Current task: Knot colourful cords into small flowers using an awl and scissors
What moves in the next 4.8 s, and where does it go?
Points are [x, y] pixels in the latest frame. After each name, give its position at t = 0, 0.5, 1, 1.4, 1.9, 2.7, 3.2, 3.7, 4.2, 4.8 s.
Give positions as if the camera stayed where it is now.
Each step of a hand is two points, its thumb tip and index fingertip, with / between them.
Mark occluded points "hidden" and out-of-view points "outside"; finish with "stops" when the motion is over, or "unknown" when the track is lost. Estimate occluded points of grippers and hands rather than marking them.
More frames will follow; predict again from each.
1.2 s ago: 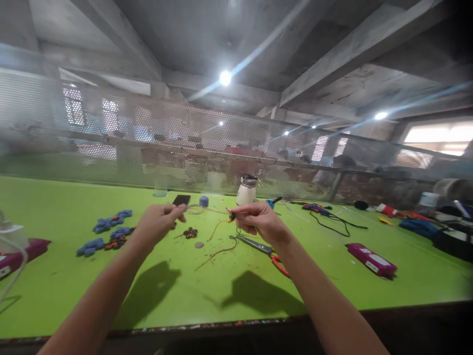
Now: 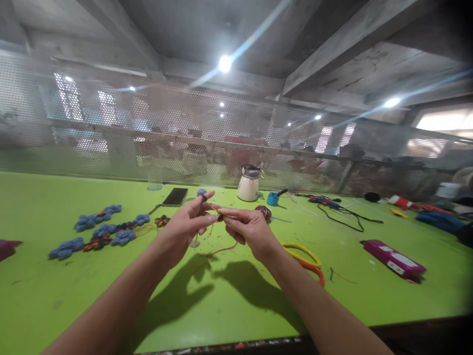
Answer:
green-handled hooked awl: [226, 218] [221, 224] [224, 224] [221, 226] [221, 226] [223, 226] [222, 226] [230, 234] [229, 234] [225, 221]
orange and black knotted cord: [220, 217] [215, 222] [219, 223] [216, 226] [215, 225] [218, 227] [216, 225] [217, 222] [218, 216] [215, 217]
left hand: [218, 217]/[216, 193] [219, 226]/[206, 192] [219, 224]/[219, 207] [215, 221]/[218, 204] [209, 227]/[210, 201] [210, 237]/[211, 193] [220, 230]/[210, 198] [216, 225]/[203, 189] [218, 221]/[204, 195] [213, 221]/[203, 196]
right hand: [225, 220]/[216, 210] [217, 226]/[210, 217] [221, 227]/[211, 215] [219, 229]/[209, 219] [220, 229]/[210, 219] [221, 228]/[211, 217] [220, 229]/[210, 220] [220, 226]/[214, 214] [223, 221]/[217, 211] [225, 224]/[216, 215]

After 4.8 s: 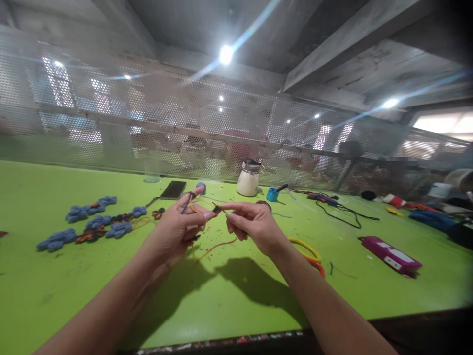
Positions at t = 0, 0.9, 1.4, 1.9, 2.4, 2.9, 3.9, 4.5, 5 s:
green-handled hooked awl: [228, 214] [235, 213] [237, 213] [236, 212] [234, 214] [233, 222] [228, 218] [235, 224] [237, 225]
left hand: [216, 214]/[204, 188] [218, 212]/[199, 182] [216, 210]/[197, 182] [215, 209]/[197, 181] [210, 211]/[202, 189] [219, 214]/[213, 198] [223, 219]/[216, 201] [223, 220]/[207, 188] [224, 222]/[210, 189]

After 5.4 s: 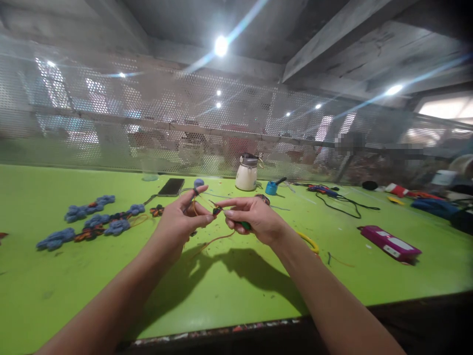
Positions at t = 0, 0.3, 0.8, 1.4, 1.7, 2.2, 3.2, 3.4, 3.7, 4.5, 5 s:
green-handled hooked awl: [234, 219] [234, 220] [234, 219] [235, 223] [228, 221] [221, 211] [222, 221] [223, 223] [223, 225] [232, 219] [222, 212]
orange and black knotted cord: [217, 211] [217, 212] [217, 211] [222, 213] [214, 210] [210, 211] [212, 218] [212, 218] [210, 210] [205, 213] [207, 210]
left hand: [218, 214]/[207, 188] [217, 218]/[207, 189] [217, 217]/[208, 191] [211, 222]/[225, 198] [213, 213]/[209, 197] [209, 212]/[208, 198] [206, 218]/[216, 208] [205, 217]/[216, 212] [207, 208]/[212, 196] [204, 212]/[202, 205] [205, 214]/[198, 204]
right hand: [225, 215]/[215, 206] [223, 215]/[214, 206] [225, 216]/[214, 207] [220, 215]/[212, 206] [217, 211]/[212, 202] [218, 215]/[210, 208] [229, 225]/[210, 219] [228, 224]/[210, 219] [213, 215]/[208, 209] [222, 219]/[205, 213] [217, 216]/[207, 207]

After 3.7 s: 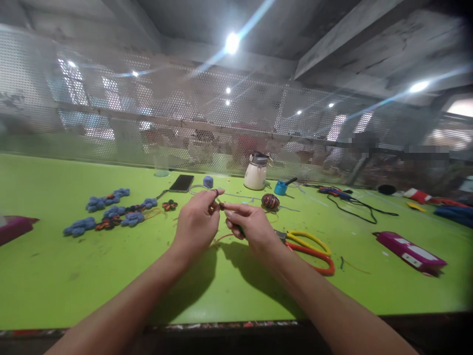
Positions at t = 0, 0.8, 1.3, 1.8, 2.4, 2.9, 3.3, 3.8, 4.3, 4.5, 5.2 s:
green-handled hooked awl: [234, 223] [243, 217] [234, 209] [233, 208] [231, 211] [230, 217] [234, 222] [231, 208] [236, 207] stops
left hand: [219, 205]/[224, 193] [216, 208]/[215, 202] [218, 210]/[210, 201] [223, 212]/[219, 193] [221, 206]/[220, 198] [224, 218]/[220, 188] [224, 209]/[221, 189] stops
right hand: [225, 212]/[220, 206] [234, 217]/[217, 209] [229, 213]/[219, 204] [228, 211]/[221, 202] [227, 216]/[217, 209] [227, 221]/[216, 213] [224, 212]/[220, 206] [229, 212]/[222, 204] [235, 211]/[228, 205] stops

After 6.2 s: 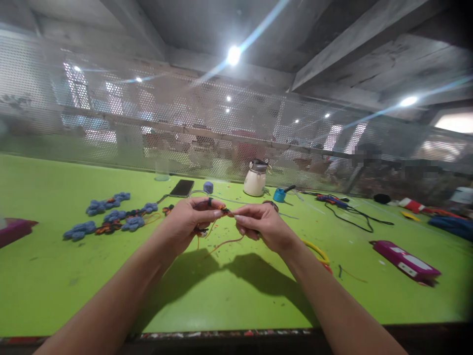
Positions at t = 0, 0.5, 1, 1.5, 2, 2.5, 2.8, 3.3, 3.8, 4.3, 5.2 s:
left hand: [227, 213]/[224, 208] [226, 210]/[223, 208] [226, 208]/[223, 207] [225, 208]/[222, 206] [225, 209]/[222, 207] [227, 209]/[222, 207] [227, 211]/[222, 208] [233, 212]/[227, 199] [230, 212]/[224, 192] [223, 214]/[221, 196] [226, 216]/[227, 200]
right hand: [236, 220]/[229, 216] [238, 220]/[231, 217] [238, 220]/[230, 218] [238, 220]/[230, 217] [237, 219]/[230, 217] [237, 218]/[230, 216] [236, 218]/[229, 216] [232, 216]/[224, 203] [231, 213]/[225, 204] [230, 214]/[224, 206] [231, 212]/[226, 201]

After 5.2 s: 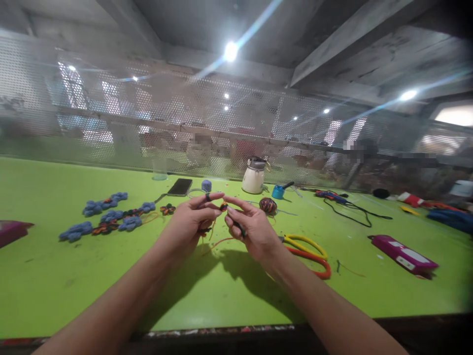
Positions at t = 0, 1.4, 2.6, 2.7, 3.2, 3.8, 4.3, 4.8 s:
green-handled hooked awl: [236, 223] [229, 212] hidden hidden [227, 217] [237, 216] [242, 219] [238, 216]
orange and black knotted cord: [223, 207] [218, 213] [220, 216] [219, 217] [218, 214] stops
left hand: [222, 213]/[224, 198] [219, 211]/[214, 191] [223, 212]/[217, 202] [224, 212]/[216, 200] [219, 213]/[211, 188] [221, 212]/[211, 191] [217, 211]/[211, 192] [216, 212]/[216, 200]
right hand: [227, 209]/[222, 199] [237, 217]/[220, 212] [240, 220]/[221, 212] [238, 218]/[220, 211] [223, 219]/[216, 214] [228, 217]/[217, 211] stops

